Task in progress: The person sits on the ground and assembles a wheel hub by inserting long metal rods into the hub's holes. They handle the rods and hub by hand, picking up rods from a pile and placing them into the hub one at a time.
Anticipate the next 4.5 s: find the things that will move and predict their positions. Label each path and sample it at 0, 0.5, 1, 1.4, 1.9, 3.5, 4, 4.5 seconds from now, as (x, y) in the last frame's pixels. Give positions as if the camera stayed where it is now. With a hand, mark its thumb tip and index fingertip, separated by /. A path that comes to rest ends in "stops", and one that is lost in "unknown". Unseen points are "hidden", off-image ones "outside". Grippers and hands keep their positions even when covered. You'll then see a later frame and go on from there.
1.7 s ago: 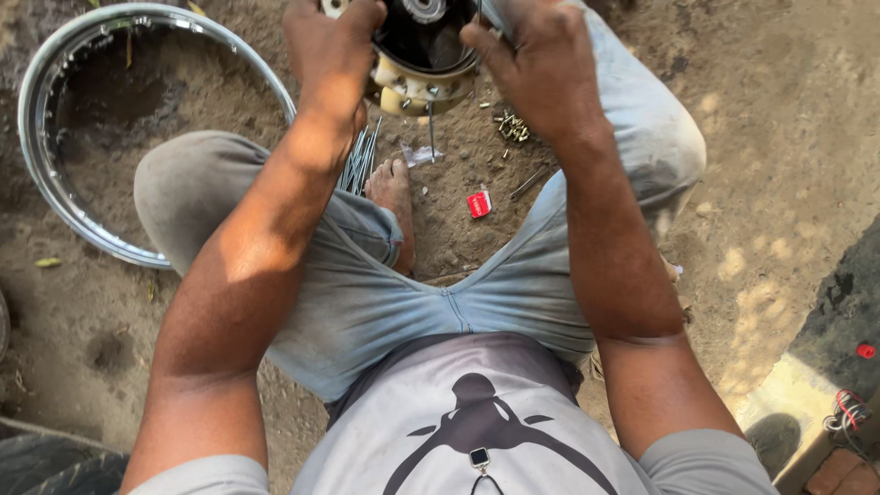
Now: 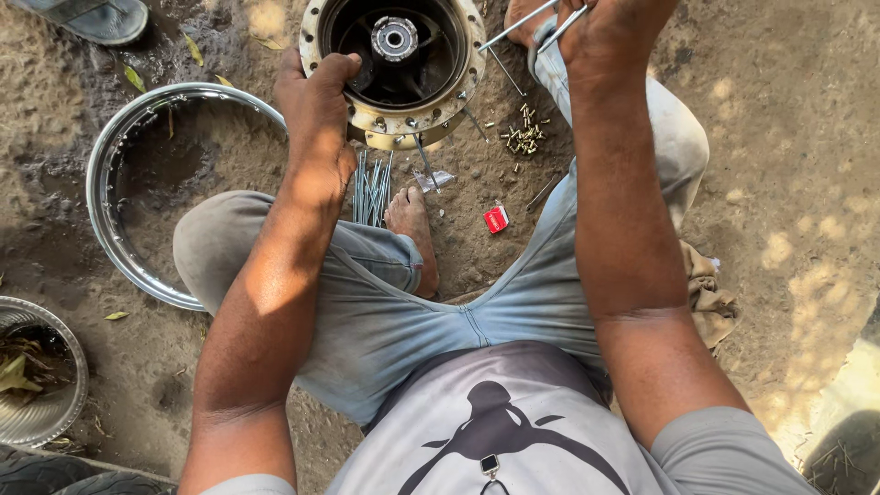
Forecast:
metal wheel hub: (393, 55) (404, 70) (421, 92) (445, 64) (419, 51) (402, 63) (406, 69) (403, 73)
small bunch of metal spokes: hidden hidden (501, 36) (522, 42) (517, 23) (508, 47) (509, 44) (457, 94)
left hand: (349, 63)/(338, 43) (365, 69)/(357, 47) (379, 77)/(373, 46) (363, 45)/(343, 69) (376, 41)/(354, 27) (334, 39)/(343, 53) stops

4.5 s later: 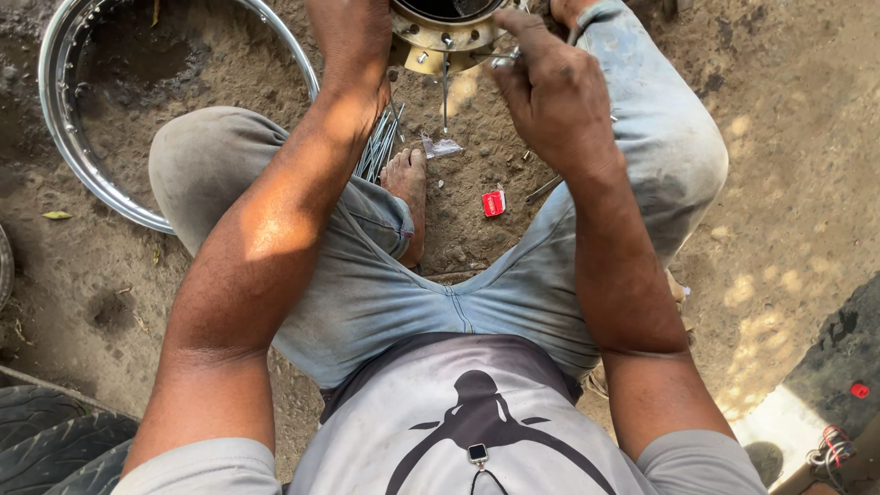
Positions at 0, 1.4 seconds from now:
small bunch of metal spokes: (506, 62) (522, 10)
right hand: (511, 58)/(513, 26) (495, 3)/outside

